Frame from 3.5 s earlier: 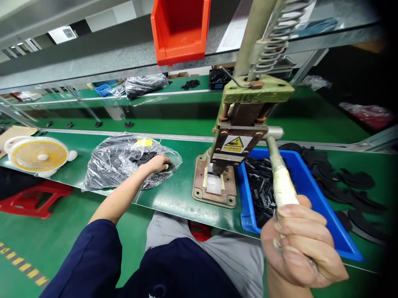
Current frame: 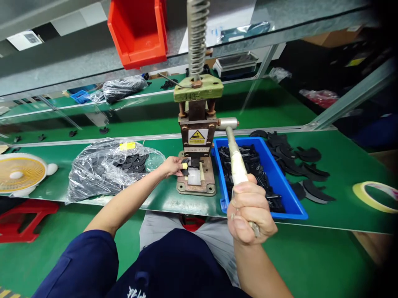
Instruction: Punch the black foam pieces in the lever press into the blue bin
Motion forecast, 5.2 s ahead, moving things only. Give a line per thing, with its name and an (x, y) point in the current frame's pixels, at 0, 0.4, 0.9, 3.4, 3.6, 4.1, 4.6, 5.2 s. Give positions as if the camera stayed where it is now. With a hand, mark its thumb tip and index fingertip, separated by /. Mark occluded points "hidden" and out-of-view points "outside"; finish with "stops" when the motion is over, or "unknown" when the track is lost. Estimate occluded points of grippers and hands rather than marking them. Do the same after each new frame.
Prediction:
press lever with taped handle: (239, 169) (234, 168) (233, 169) (238, 169) (251, 170) (284, 121) stops
curved black foam piece: (185, 170) (181, 168) (181, 168) (186, 171) (187, 171) (182, 178) (187, 212) (183, 218)
left hand: (188, 167)/(184, 166) (157, 160)/(158, 159) (140, 162)/(141, 162) (189, 168)/(185, 162) (191, 167)/(186, 162) (181, 179)/(181, 170) (172, 204)/(180, 209) (169, 210)/(179, 214)
right hand: (237, 211)/(235, 214) (235, 214)/(242, 221) (232, 210)/(239, 219) (240, 220)/(236, 212) (247, 223)/(286, 181) (193, 180)/(190, 181) (184, 206)/(183, 203) (182, 214)/(180, 212)

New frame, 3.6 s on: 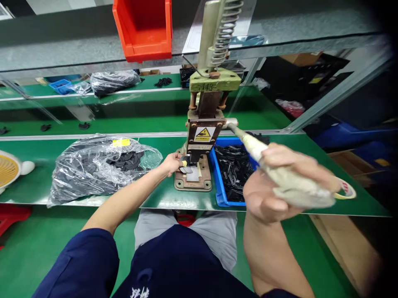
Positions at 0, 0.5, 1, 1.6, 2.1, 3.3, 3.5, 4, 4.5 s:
press lever with taped handle: (271, 161) (293, 122) stops
curved black foam piece: (186, 169) (184, 174) (193, 207) (189, 214) (187, 229) (189, 192) (188, 189) (192, 192) (196, 199)
left hand: (190, 165)/(185, 159) (183, 176)/(182, 168) (178, 199)/(186, 205) (177, 205)/(186, 209) (176, 214)/(186, 221) (182, 194)/(181, 193) (180, 191)/(180, 192) (185, 198)/(189, 197) (186, 204)/(191, 205)
right hand: (273, 206)/(309, 169) (195, 176)/(190, 178) (189, 201)/(187, 199) (187, 209)/(185, 208) (188, 222)/(185, 224) (193, 200)/(187, 198) (196, 197)/(197, 194) (192, 193)/(192, 192) (191, 200)/(195, 197)

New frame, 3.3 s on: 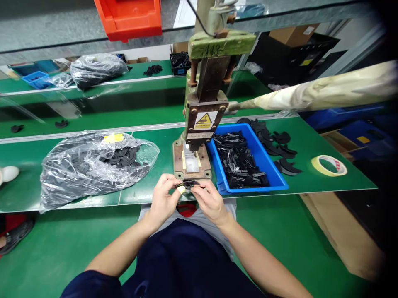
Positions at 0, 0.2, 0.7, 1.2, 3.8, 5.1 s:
curved black foam piece: (190, 184) (189, 181) (194, 184) (195, 190) (82, 124) (82, 124)
thin black plastic strip: hidden hidden hidden hidden (231, 165) (202, 208)
left hand: (183, 187)/(183, 186) (181, 184)/(181, 185) (187, 190)/(191, 189) (189, 196)/(194, 197) (118, 115)/(115, 113) (193, 208)/(195, 209)
right hand: (195, 191)/(189, 190) (198, 188)/(198, 185) (193, 185)/(194, 184) (194, 191)/(197, 188) (225, 148)/(227, 150) (201, 209)/(200, 208)

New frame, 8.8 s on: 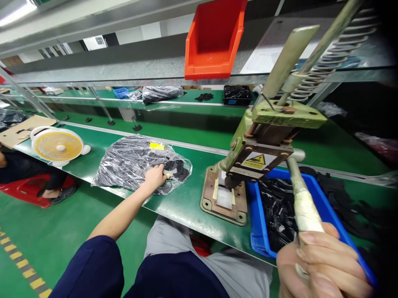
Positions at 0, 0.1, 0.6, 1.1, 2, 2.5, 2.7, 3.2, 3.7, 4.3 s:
curved black foam piece: (167, 173) (169, 171) (171, 165) (212, 184) (219, 182) (217, 185) (215, 185) stops
left hand: (167, 174)/(163, 169) (169, 173)/(166, 171) (172, 167)/(173, 166) (208, 181)/(210, 180) (228, 187)/(219, 179) (222, 185)/(214, 182) (220, 185)/(213, 182) (219, 187)/(217, 181) (204, 171)/(201, 170) (183, 179)/(186, 175)

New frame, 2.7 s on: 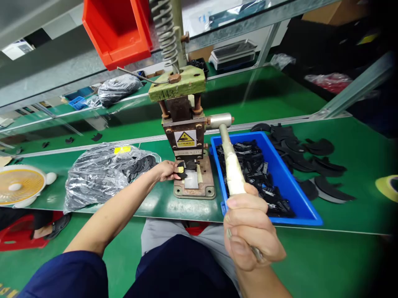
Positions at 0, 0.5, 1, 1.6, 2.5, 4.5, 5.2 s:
press lever with taped handle: (236, 172) (236, 171) (244, 174) (249, 173) (238, 173) (236, 171) (284, 158)
curved black foam piece: hidden hidden hidden (146, 168) (155, 163) (178, 174) (169, 178)
left hand: (185, 170)/(179, 170) (185, 173)/(181, 168) (169, 162)/(166, 162) (154, 176)/(157, 171) (161, 165)/(158, 164) (186, 166)/(180, 161) (184, 171)/(177, 168)

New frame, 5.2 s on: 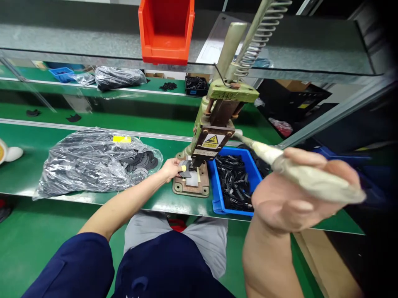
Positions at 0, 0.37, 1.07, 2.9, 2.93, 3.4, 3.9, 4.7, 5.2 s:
press lever with taped handle: (286, 164) (303, 142) stops
curved black foam piece: (185, 172) (184, 176) (192, 207) hidden hidden hidden (112, 120) stops
curved black foam piece: (186, 171) (185, 176) (192, 210) hidden hidden hidden (112, 120) stops
thin black plastic strip: hidden hidden hidden hidden hidden hidden (219, 196) (201, 210) (197, 206)
left hand: (188, 169)/(183, 166) (183, 179)/(181, 174) (181, 204)/(185, 208) unknown
right hand: (301, 204)/(336, 170) (198, 180)/(195, 178) (191, 202)/(187, 198) unknown

